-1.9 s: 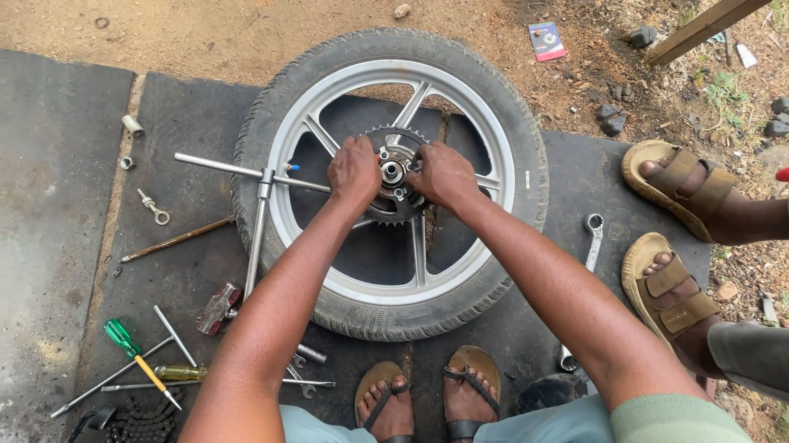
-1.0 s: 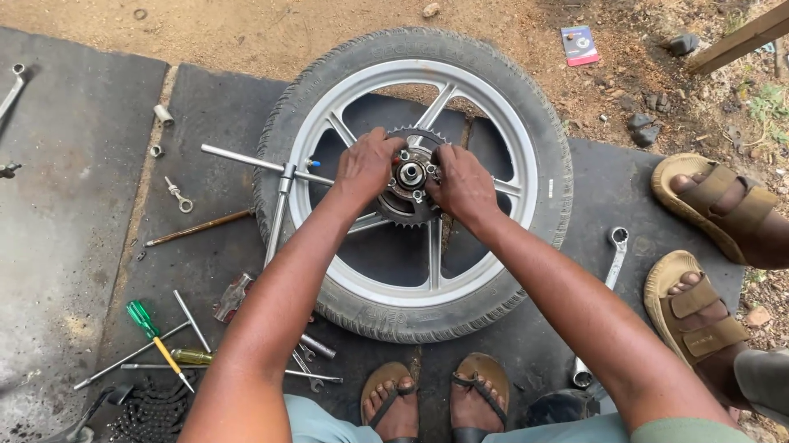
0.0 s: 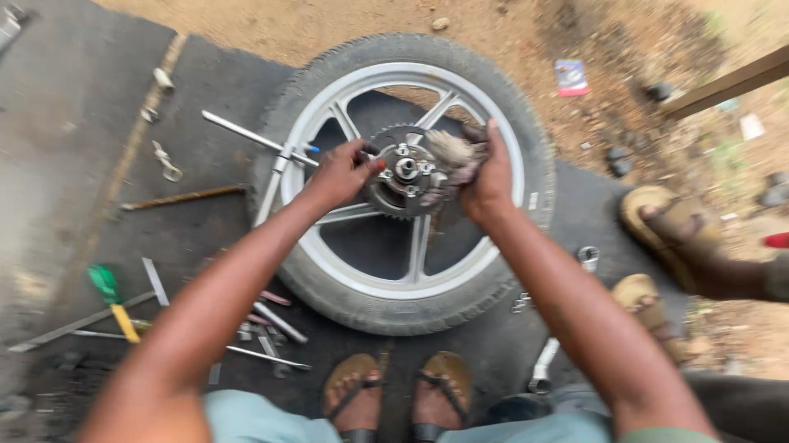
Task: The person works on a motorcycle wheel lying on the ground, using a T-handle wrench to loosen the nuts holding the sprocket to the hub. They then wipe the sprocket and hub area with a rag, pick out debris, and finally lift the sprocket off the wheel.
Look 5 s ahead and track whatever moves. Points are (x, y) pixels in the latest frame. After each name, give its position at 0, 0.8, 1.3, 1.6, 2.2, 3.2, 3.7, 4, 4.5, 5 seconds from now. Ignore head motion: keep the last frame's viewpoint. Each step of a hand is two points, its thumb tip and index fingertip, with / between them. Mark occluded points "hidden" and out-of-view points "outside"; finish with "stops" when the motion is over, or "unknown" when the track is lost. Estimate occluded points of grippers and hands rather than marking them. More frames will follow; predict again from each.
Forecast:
dirty pink rag: (452, 160) (417, 184) (437, 241) (449, 278) (443, 302) (454, 306) (449, 337) (444, 341) (438, 350) (429, 348)
green-handled screwdriver with yellow shaft: (116, 308) (116, 308) (116, 308) (116, 308) (116, 308) (116, 308) (116, 308) (116, 308) (116, 308) (271, 267)
left hand: (382, 165)/(376, 149) (381, 248)/(372, 205) unknown
right hand: (488, 124)/(463, 133) (417, 229)/(409, 220) unknown

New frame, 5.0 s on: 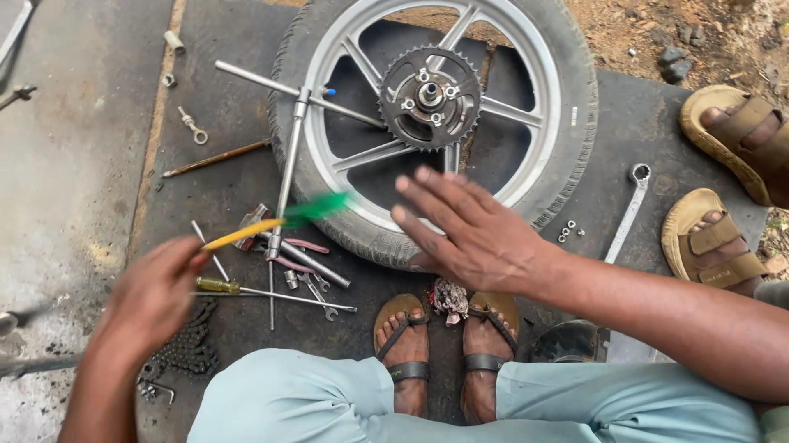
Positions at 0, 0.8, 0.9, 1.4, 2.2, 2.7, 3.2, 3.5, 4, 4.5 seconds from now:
green-handled screwdriver with yellow shaft: (274, 221) (469, 182) (468, 176) (468, 186) (529, 180) (546, 234) (582, 197) (514, 153) (489, 162) (473, 171)
curved metal lock plate: (420, 116) (420, 116) (420, 116) (420, 116) (440, 138) (541, 274) (523, 250) stops
left hand: (190, 264)/(208, 262) (290, 147)/(295, 136) (284, 144)/(290, 133) (362, 113)/(363, 107) (431, 153)/(430, 153) (507, 284)/(522, 277) (414, 180)/(432, 172) (395, 123)/(399, 112) (416, 99)/(415, 90) (446, 100)/(447, 76)
right hand: (421, 261)/(398, 209) (477, 204)/(477, 179) (476, 201)/(476, 181) (474, 204)/(470, 195) (510, 195)/(510, 193) (536, 261)/(531, 260) (568, 223)/(556, 210) (509, 172)/(512, 145) (489, 174)/(488, 160) (463, 191)/(476, 175)

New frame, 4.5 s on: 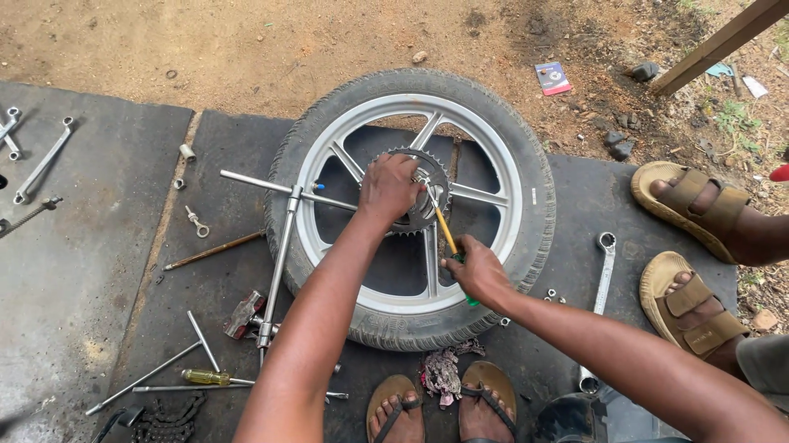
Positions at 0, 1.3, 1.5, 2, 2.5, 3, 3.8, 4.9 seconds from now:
dirty pink rag: (441, 374) (441, 374) (441, 374) (441, 374) (441, 374) (438, 373) (411, 271) (363, 217)
green-handled screwdriver with yellow shaft: (451, 244) (449, 246) (450, 240) (460, 235) (524, 385) (516, 383) stops
curved metal lock plate: (422, 178) (419, 168) (418, 170) (414, 171) (409, 165) (410, 272) (375, 258) (346, 260)
left hand: (419, 184)/(418, 165) (398, 166)/(410, 161) (401, 172)/(407, 169) (395, 170)/(405, 164) (405, 164)/(405, 161) (406, 264)/(402, 264) (369, 266)/(363, 270) (328, 272)/(319, 288)
right hand: (442, 263)/(454, 248) (434, 264)/(448, 253) (438, 260)/(451, 248) (448, 254)/(459, 245) (541, 403)/(533, 384) (457, 393)/(424, 387) (419, 264)/(411, 250) (373, 209)/(361, 203)

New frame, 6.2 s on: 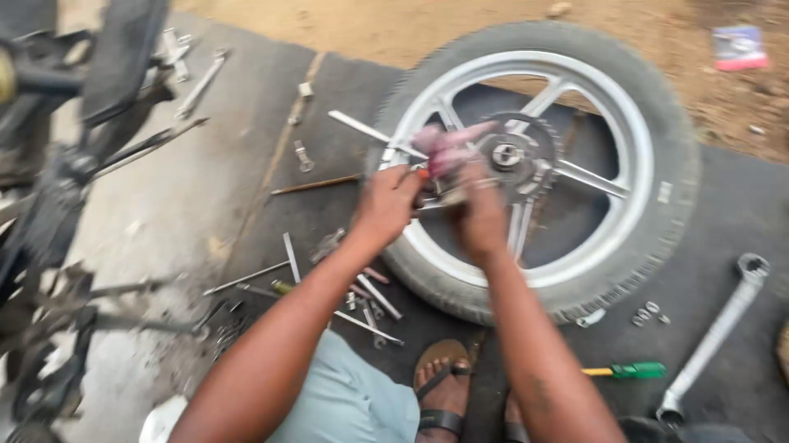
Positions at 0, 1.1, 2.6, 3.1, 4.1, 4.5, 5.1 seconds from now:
dirty pink rag: (451, 153) (446, 181) (344, 154) (379, 142) (424, 187) (501, 184) (538, 188)
curved metal lock plate: (432, 188) (463, 203) hidden (397, 210) (460, 161) (438, 143) (471, 165)
left hand: (421, 171)/(425, 191) (447, 212)/(430, 223) (346, 117)/(338, 125) (379, 132)/(375, 131) (432, 161)/(433, 161) (418, 151)/(420, 150) (446, 177)/(440, 176)
right hand: (478, 168)/(468, 149) (470, 154)/(462, 148) (410, 205)/(407, 195) (416, 217)/(407, 205) (477, 169)/(486, 150) (510, 168)/(507, 153) (571, 158)/(559, 152)

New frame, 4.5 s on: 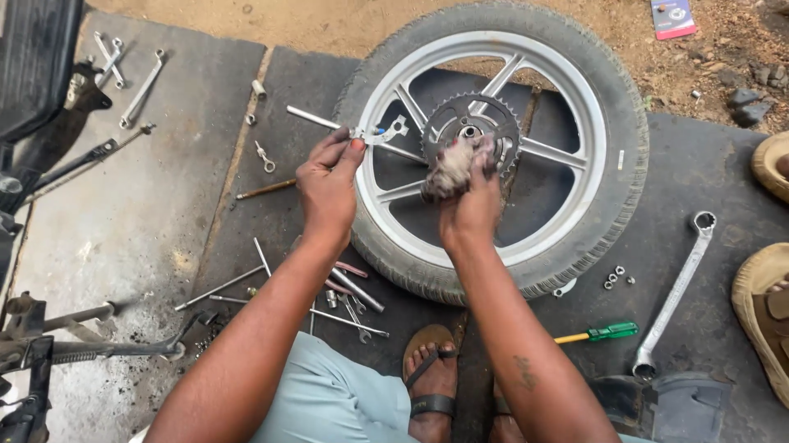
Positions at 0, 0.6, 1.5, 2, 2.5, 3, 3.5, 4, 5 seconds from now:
dirty pink rag: (456, 169) (491, 168) (721, 279) (611, 308) (601, 313) (602, 312) (586, 347) (550, 187) (516, 167)
curved metal lock plate: (565, 287) (565, 287) (565, 287) (565, 287) (594, 278) (606, 268) (549, 255) (395, 219) (414, 206)
curved metal lock plate: (381, 135) (414, 153) (680, 242) (667, 242) stops
left hand: (365, 146)/(367, 144) (397, 169)/(391, 168) (419, 191)/(406, 147) (419, 195)/(410, 160) (417, 201)/(412, 169) (412, 206)/(408, 173) (419, 212)/(413, 196) (449, 237)/(443, 262) (450, 228)/(442, 239)
right hand: (460, 153)/(456, 138) (518, 136)/(507, 132) (711, 241)/(737, 246) (604, 281)/(620, 268) (602, 287)/(623, 274) (611, 286)/(640, 279) (560, 311)/(570, 293) (483, 253)/(472, 238) (516, 159)/(533, 135)

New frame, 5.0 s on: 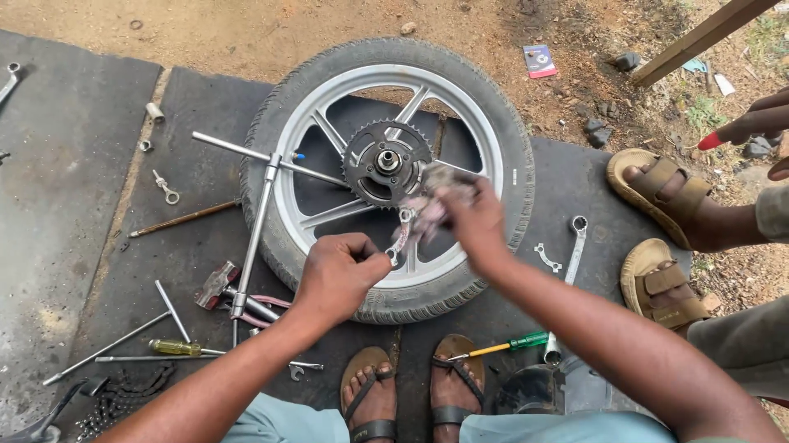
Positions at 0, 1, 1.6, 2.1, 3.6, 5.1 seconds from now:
dirty pink rag: (434, 201) (399, 233) (432, 213) (449, 187) hidden (432, 221)
curved metal lock plate: (401, 236) hidden (406, 257) (406, 269) (412, 259) (388, 222)
left hand: (385, 259)/(376, 269) (390, 265)/(390, 273) (404, 293)/(395, 306) (399, 297)/(388, 307) (396, 263)/(377, 276) (386, 248)/(385, 268)
right hand: (436, 194)/(445, 173) (411, 274)/(402, 245) (443, 224)/(436, 178) (451, 199)/(436, 189) (428, 242)/(423, 228) (448, 204)/(431, 198)

